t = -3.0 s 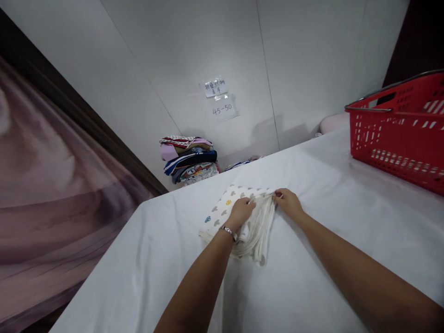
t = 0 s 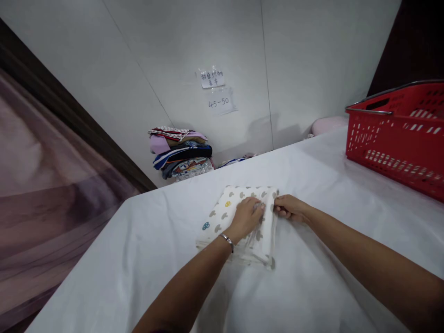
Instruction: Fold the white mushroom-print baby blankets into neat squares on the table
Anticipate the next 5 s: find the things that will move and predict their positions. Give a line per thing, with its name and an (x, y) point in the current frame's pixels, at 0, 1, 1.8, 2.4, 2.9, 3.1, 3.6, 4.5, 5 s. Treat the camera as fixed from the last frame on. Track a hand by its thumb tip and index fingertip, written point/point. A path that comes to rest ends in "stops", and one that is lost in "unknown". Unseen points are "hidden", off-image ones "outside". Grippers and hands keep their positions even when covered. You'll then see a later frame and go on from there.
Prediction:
left hand: (262, 206)/(262, 203) (277, 227)/(266, 210) (260, 217)/(260, 214) (264, 214)/(262, 217) (265, 216)/(262, 215) (265, 216)/(262, 217) (263, 218)/(262, 217) (271, 229)/(267, 211) (271, 223)/(267, 211)
right hand: (272, 205)/(277, 206) (273, 203)/(278, 205) (269, 212)/(274, 216) (272, 212)/(279, 218) (271, 212)/(274, 218) (269, 216)/(270, 218) (272, 219)/(273, 221) (272, 212)/(271, 216) (284, 199)/(279, 197)

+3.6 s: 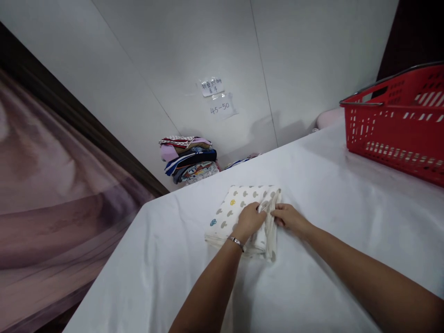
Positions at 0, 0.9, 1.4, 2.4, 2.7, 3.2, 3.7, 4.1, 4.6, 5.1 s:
left hand: (263, 214)/(263, 213) (270, 224)/(267, 207) (270, 217)/(267, 207) (265, 189)/(269, 186) (266, 189)/(269, 185) (267, 190)/(269, 186) (271, 188)/(269, 185) (263, 185)/(261, 185) stops
right hand: (271, 214)/(272, 216) (271, 208)/(271, 211) (284, 195)/(279, 193) (279, 191)/(275, 189) (280, 191)/(273, 188) (277, 192)/(271, 190) (275, 193)/(274, 192) (275, 191)/(275, 193) (278, 191)/(277, 191) (279, 191)/(278, 188)

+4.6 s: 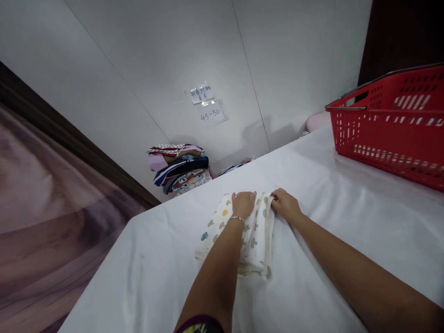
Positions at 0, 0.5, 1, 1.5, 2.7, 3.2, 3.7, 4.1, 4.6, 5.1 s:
left hand: (254, 193)/(255, 197) (255, 195)/(254, 195) (255, 196)/(254, 196) (255, 195)/(254, 195) (270, 195)/(268, 196) (266, 193)/(270, 195) (271, 202)/(269, 199) (265, 205)/(266, 203) stops

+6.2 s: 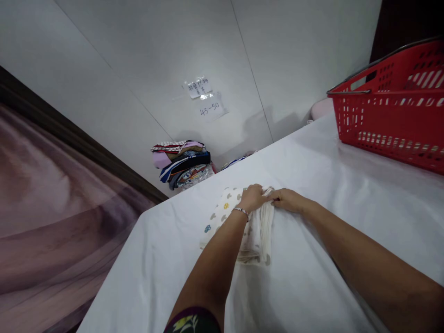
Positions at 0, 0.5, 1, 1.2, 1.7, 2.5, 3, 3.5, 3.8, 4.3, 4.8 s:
left hand: (268, 198)/(264, 200) (264, 198)/(265, 198) (263, 198)/(266, 198) (263, 198)/(266, 199) (264, 200)/(265, 200) (263, 197)/(268, 198) (266, 201)/(270, 194) (269, 207)/(266, 190) (272, 212)/(269, 192) (282, 222)/(270, 198) (283, 224)/(271, 199)
right hand: (275, 204)/(264, 203) (273, 199)/(275, 203) (266, 202)/(272, 209) (267, 204)/(272, 208) (270, 206)/(276, 209) (270, 203)/(274, 207) (271, 194)/(272, 198) (272, 198)/(267, 196) (271, 198)/(268, 197) (271, 198)/(270, 197) (267, 192)/(261, 186)

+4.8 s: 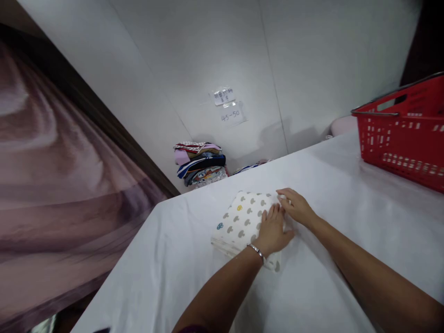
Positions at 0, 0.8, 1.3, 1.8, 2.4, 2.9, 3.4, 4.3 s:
white mushroom-print baby blanket: (250, 226) (254, 228) (259, 225) (263, 242) (264, 241) stops
left hand: (296, 232)/(285, 206) (232, 243)/(230, 230) (228, 248)/(227, 236) (255, 284)/(254, 271) (258, 278)/(259, 282) (262, 283)/(260, 285) (265, 291)/(263, 291) (261, 290)/(261, 289)
right hand: (281, 199)/(276, 193) (270, 220)/(264, 212) unknown

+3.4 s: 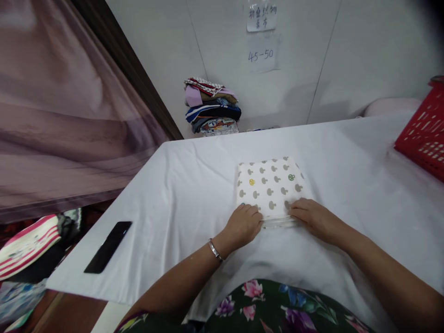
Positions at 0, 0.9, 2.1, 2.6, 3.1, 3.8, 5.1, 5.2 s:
left hand: (262, 223)/(259, 223) (259, 221)/(259, 221) (267, 218)/(262, 221) (269, 224)/(264, 221) (265, 221)/(265, 220) (262, 222)/(262, 224) (275, 222)/(272, 221) (276, 221)/(271, 222)

